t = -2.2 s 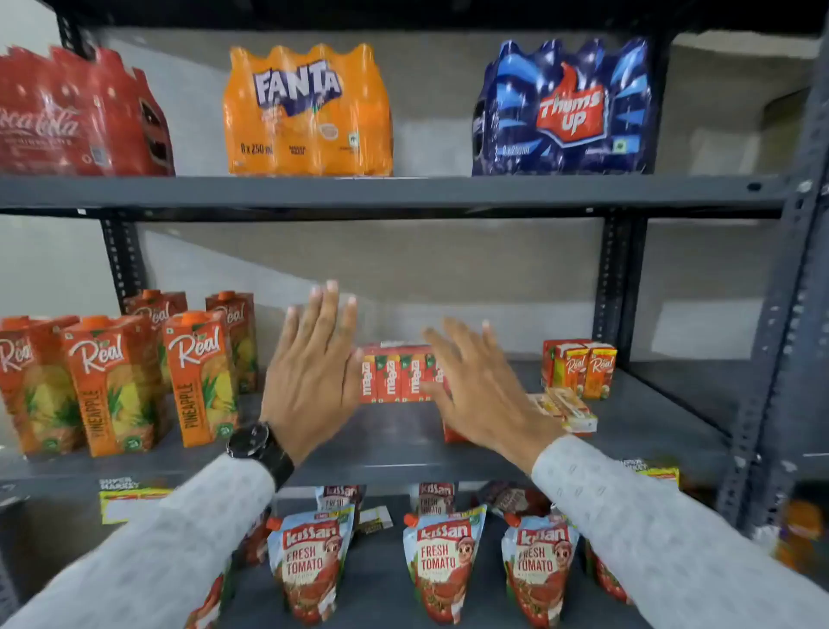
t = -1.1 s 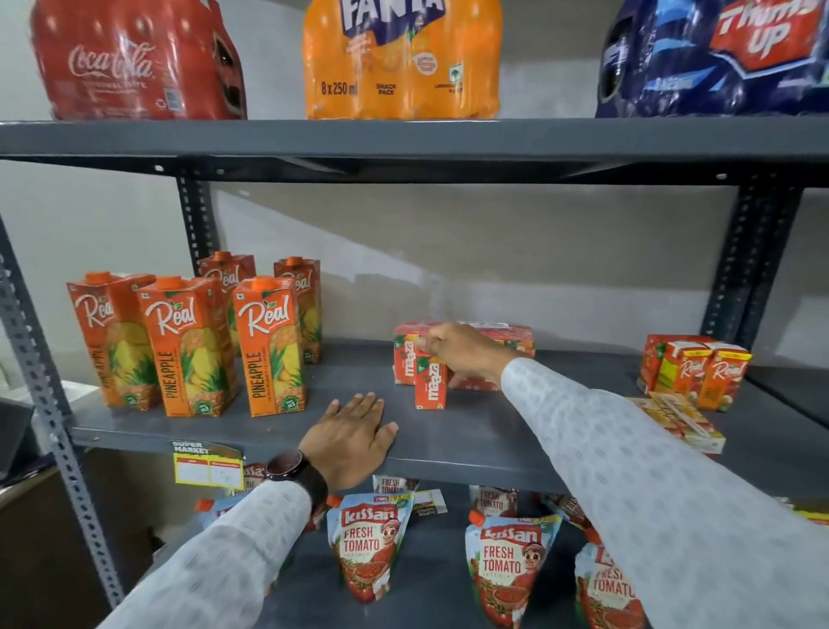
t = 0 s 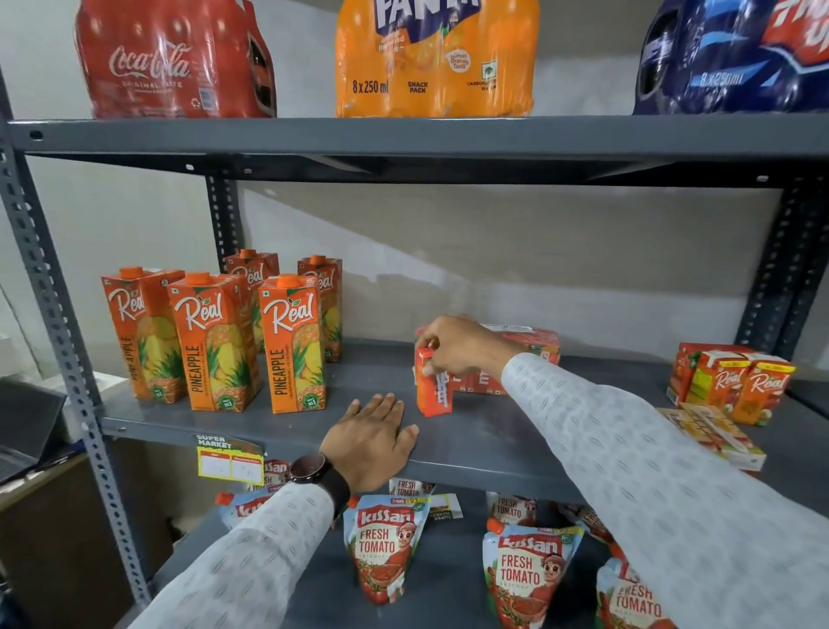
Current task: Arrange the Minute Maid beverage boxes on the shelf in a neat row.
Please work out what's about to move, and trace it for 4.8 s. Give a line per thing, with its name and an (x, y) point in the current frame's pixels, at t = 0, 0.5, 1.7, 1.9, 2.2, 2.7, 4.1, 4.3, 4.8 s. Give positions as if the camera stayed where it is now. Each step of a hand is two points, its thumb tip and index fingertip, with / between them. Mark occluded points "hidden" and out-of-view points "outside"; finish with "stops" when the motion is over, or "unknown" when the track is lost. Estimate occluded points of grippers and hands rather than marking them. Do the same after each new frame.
small red Maaza juice box: hidden hidden (548, 431) (486, 419) (481, 416) (468, 422) (483, 384) (476, 384) (470, 384)
left hand: (411, 426)/(398, 398) (411, 426)/(398, 398) (466, 448)/(457, 426) (451, 446)/(445, 423) (450, 446)/(443, 424) (450, 446)/(444, 425) (450, 448)/(443, 425) (451, 447)/(444, 424) (447, 450)/(440, 432)
right hand: (424, 374)/(418, 353) (411, 366)/(420, 345) (522, 438)/(550, 411) (476, 439)/(491, 410) (487, 424)/(485, 404) (451, 441)/(459, 400) (470, 373)/(483, 360) (470, 375)/(475, 351) (525, 374)/(538, 370)

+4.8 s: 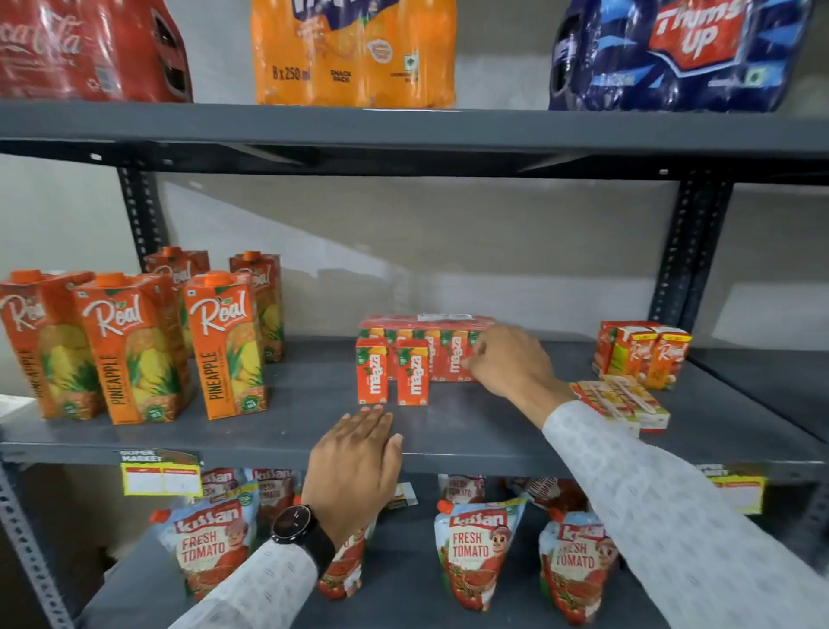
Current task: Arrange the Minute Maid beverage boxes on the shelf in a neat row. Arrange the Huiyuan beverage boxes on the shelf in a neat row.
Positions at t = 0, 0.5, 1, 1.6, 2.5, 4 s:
small red Maaza juice box: hidden (545, 425) (495, 408) (468, 371) (455, 375) (448, 376)
left hand: (393, 439)/(387, 423) (396, 438)/(387, 423) (397, 438)/(389, 423) (396, 438)/(390, 419) (395, 438)/(389, 420) (562, 434)/(543, 407)
right hand: (466, 360)/(478, 355) (515, 417)/(529, 390) (482, 372)/(483, 370) (450, 365)/(466, 337) (450, 365)/(458, 344) (643, 429)/(664, 404)

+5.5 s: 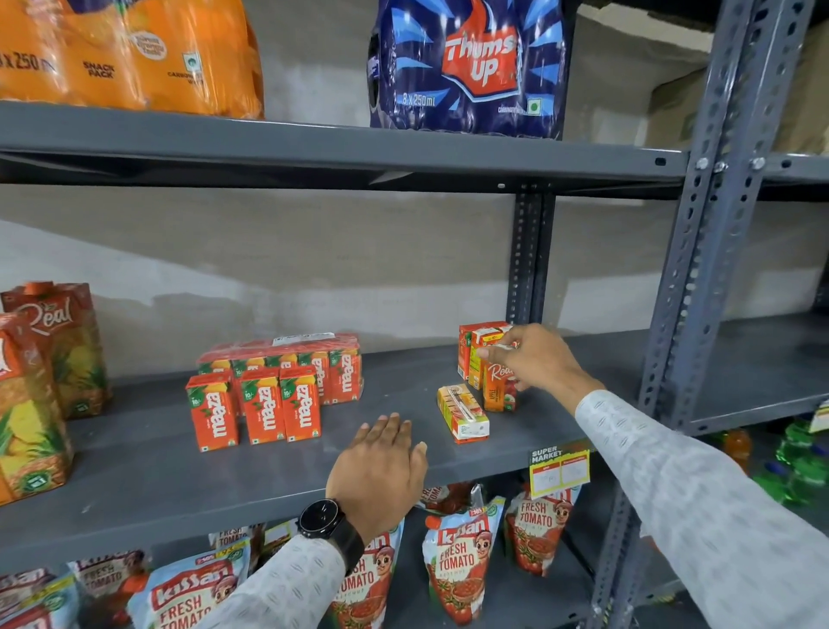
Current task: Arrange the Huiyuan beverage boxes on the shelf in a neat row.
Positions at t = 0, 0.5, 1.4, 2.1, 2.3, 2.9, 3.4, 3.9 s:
small orange Real juice box: (499, 380) (487, 376) (487, 355) stops
small orange Real juice box: (462, 412) (462, 412) (449, 407) (440, 398) (439, 383) (443, 375) (446, 391) (450, 392)
right hand: (481, 355)/(499, 342) (486, 366)/(489, 339) (442, 404)/(445, 391) (432, 398)/(433, 365) (426, 388)/(436, 351) (441, 400)/(452, 379) (434, 375)/(438, 352) (446, 381)/(439, 349)

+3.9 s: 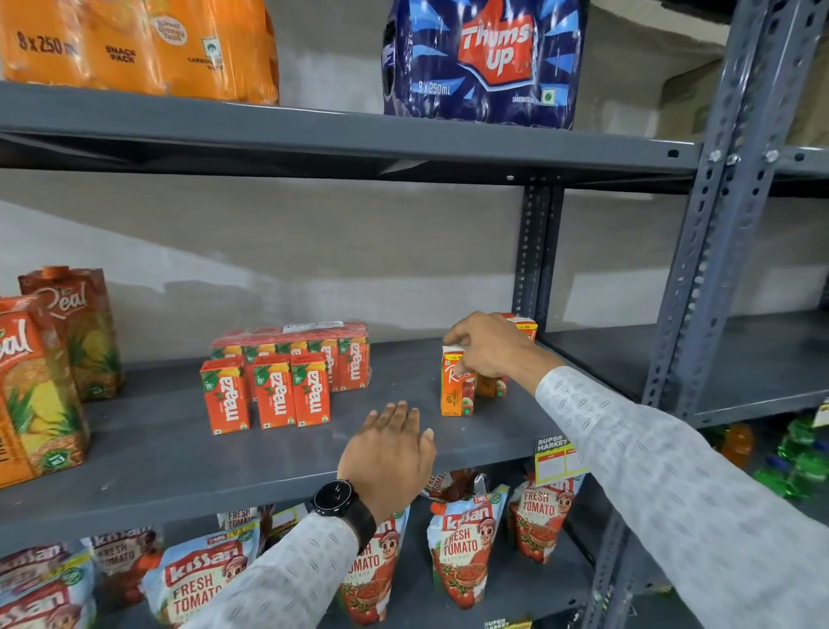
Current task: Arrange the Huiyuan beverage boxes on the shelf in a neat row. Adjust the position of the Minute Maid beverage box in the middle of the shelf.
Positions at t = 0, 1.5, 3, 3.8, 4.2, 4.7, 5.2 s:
small red Maaza juice box: (225, 397) (225, 397) (225, 397) (225, 397) (225, 397) (236, 395) (241, 411)
small red Maaza juice box: (273, 393) (273, 393) (273, 393) (273, 393) (273, 393) (275, 391) (284, 406)
small red Maaza juice box: (311, 390) (311, 390) (311, 390) (311, 390) (312, 389) (319, 388) (329, 400)
small orange Real juice box: (491, 383) (523, 363) (553, 387) stops
small orange Real juice box: (457, 381) (490, 364) (525, 393) stops
left hand: (426, 432)/(412, 406) (465, 406)/(450, 410) (532, 410)/(516, 393) (469, 408)/(452, 375) (187, 400)/(178, 376) (254, 407)/(248, 381) (262, 421)/(255, 393)
right hand: (453, 370)/(447, 338) (516, 363)/(508, 324) (558, 393)/(557, 372) (538, 369)/(549, 331) (310, 386)/(317, 346) (301, 399)/(310, 378) (313, 415)/(321, 390)

